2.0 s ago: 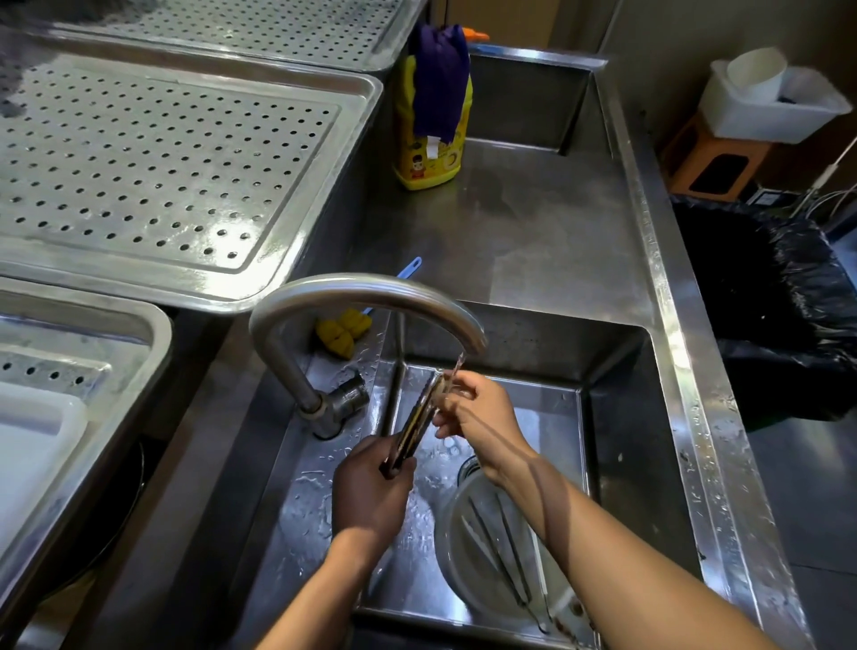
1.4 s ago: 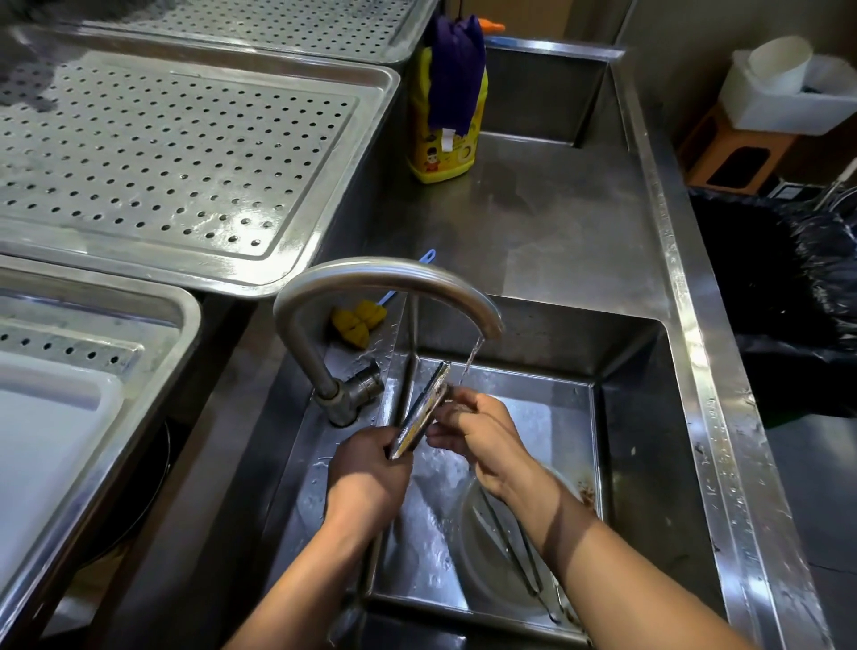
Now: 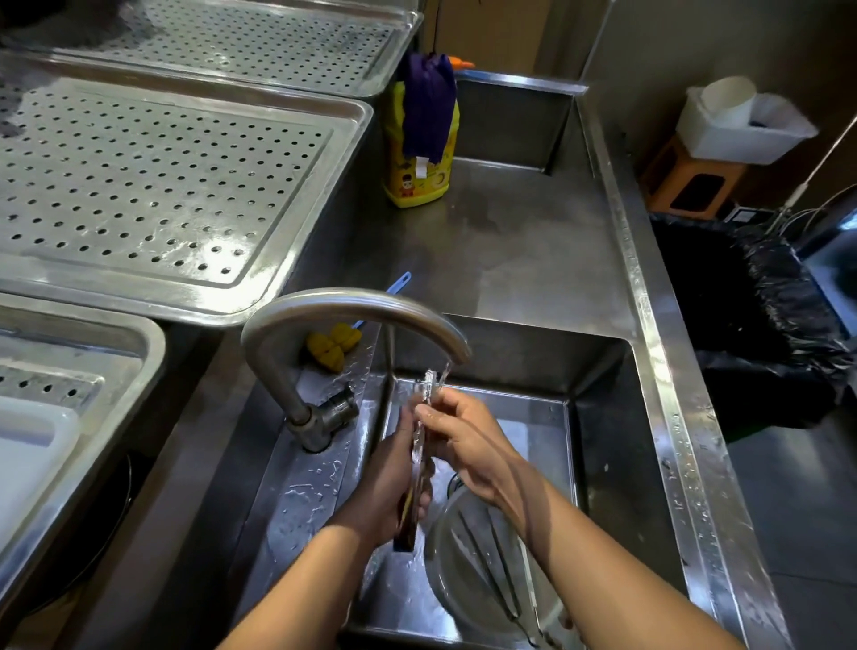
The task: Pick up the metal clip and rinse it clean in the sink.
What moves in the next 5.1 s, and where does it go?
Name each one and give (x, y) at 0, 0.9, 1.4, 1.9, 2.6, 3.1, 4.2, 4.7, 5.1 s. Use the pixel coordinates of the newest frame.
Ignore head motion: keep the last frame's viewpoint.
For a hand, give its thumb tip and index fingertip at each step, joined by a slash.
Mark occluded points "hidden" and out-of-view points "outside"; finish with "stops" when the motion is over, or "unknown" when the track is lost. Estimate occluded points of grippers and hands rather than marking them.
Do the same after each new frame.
shiny metal tongs: (418, 460) (461, 444) (462, 429) (414, 386) (501, 541) (506, 563) hidden hidden (506, 585)
left hand: (406, 399)/(442, 448) (454, 388)/(458, 407) (450, 399)/(470, 393) (342, 501)/(341, 468) (334, 514)/(336, 466) stops
right hand: (417, 402)/(411, 408) (458, 447)/(450, 420) (464, 418)/(445, 424) (416, 350)/(393, 369) (492, 511)/(476, 529) (506, 573)/(508, 563) (359, 402)/(349, 401) (356, 403)/(344, 396) (480, 498)/(478, 482)

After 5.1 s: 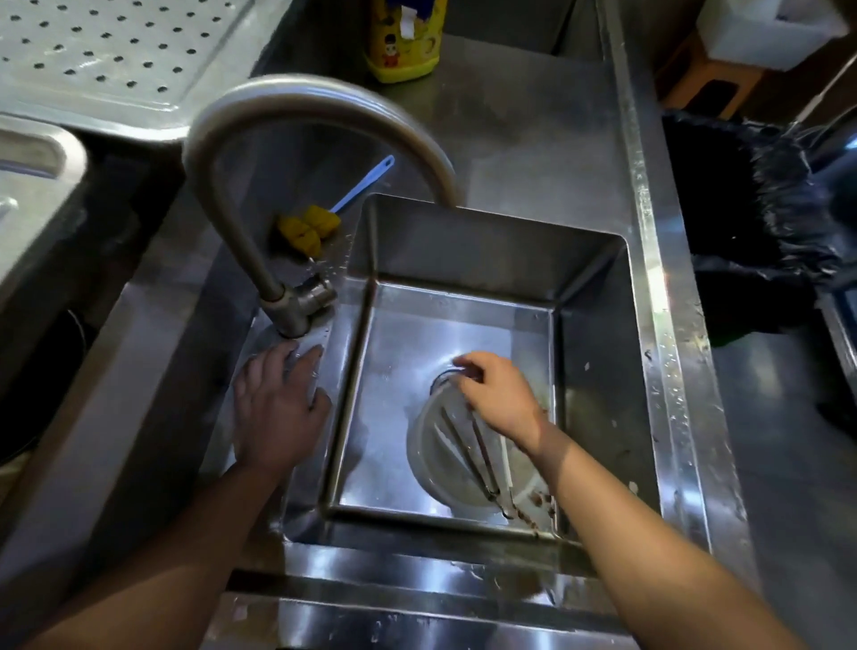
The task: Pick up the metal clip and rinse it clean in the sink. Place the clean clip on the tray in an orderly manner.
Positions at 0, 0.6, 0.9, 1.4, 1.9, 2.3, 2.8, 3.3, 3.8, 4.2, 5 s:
shiny metal tongs: (485, 460) (482, 443) (481, 444) (516, 446) (542, 454) (548, 444) (580, 420) (616, 392) (631, 419) (219, 571) hidden
slim metal tongs: (473, 456) (470, 445) (468, 446) (512, 446) (538, 454) (544, 443) (573, 419) (604, 388) (612, 403) (246, 509) outside
white-tipped tongs: (487, 476) (487, 476) (487, 476) (487, 476) (487, 450) (468, 438) (467, 415) (455, 392) (173, 494) hidden outside
left hand: (314, 397)/(311, 352) (314, 407)/(312, 349) (314, 405)/(312, 349) (373, 422)/(375, 369) (510, 481)/(460, 434) (489, 465)/(440, 422) (483, 450)/(428, 382) (467, 450)/(390, 343) (258, 536)/outside unknown
right hand: (463, 383)/(461, 369) (460, 449)/(481, 432) (458, 452)/(478, 443) (499, 452)/(515, 444) (529, 460)/(539, 442) (533, 453)/(536, 442) (548, 416)/(561, 405) (572, 394)/(593, 395) (537, 391)/(581, 399) (264, 419)/(308, 445) outside

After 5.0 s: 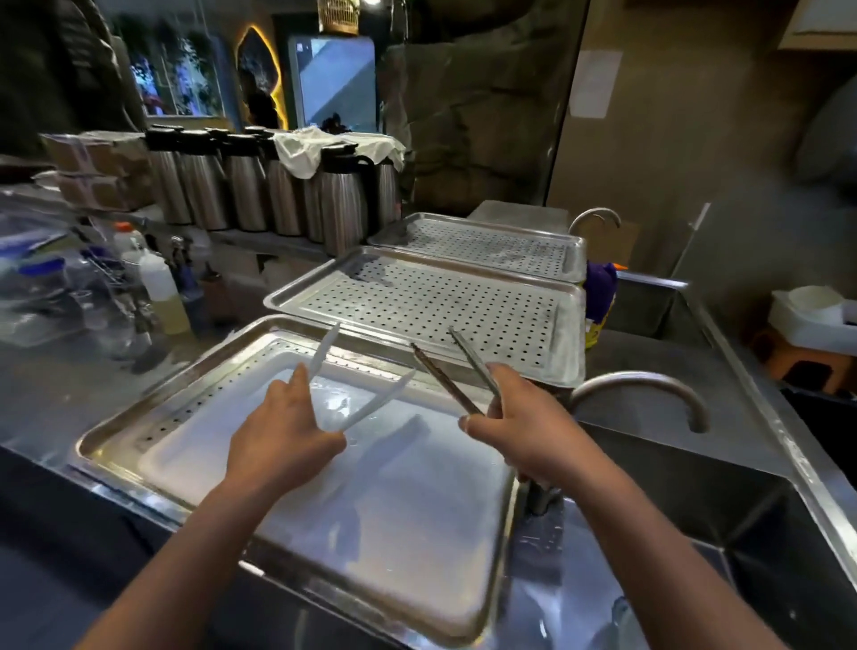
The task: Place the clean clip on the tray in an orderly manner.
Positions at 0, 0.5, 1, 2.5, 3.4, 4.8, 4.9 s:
shiny metal tongs: (479, 393) (389, 428) (393, 451) (420, 471) (420, 471) (390, 480) (387, 479)
slim metal tongs: (475, 393) (401, 432) (398, 458) (371, 468) (348, 462) stops
white-tipped tongs: (336, 398) (256, 416) (242, 420) (263, 415) (260, 424) (266, 430) (266, 430)
left hand: (338, 434)/(299, 363) (261, 442)/(247, 390) (347, 445)/(356, 428) (252, 452)/(256, 420) (259, 451)/(250, 440) (211, 455)/(233, 427) (211, 455)/(233, 427)
right hand: (458, 419)/(475, 377) (371, 454)/(398, 408) (375, 470)/(406, 459) (331, 473)/(386, 453) (321, 476)/(357, 475) (378, 489)/(420, 472) (377, 493)/(418, 480)

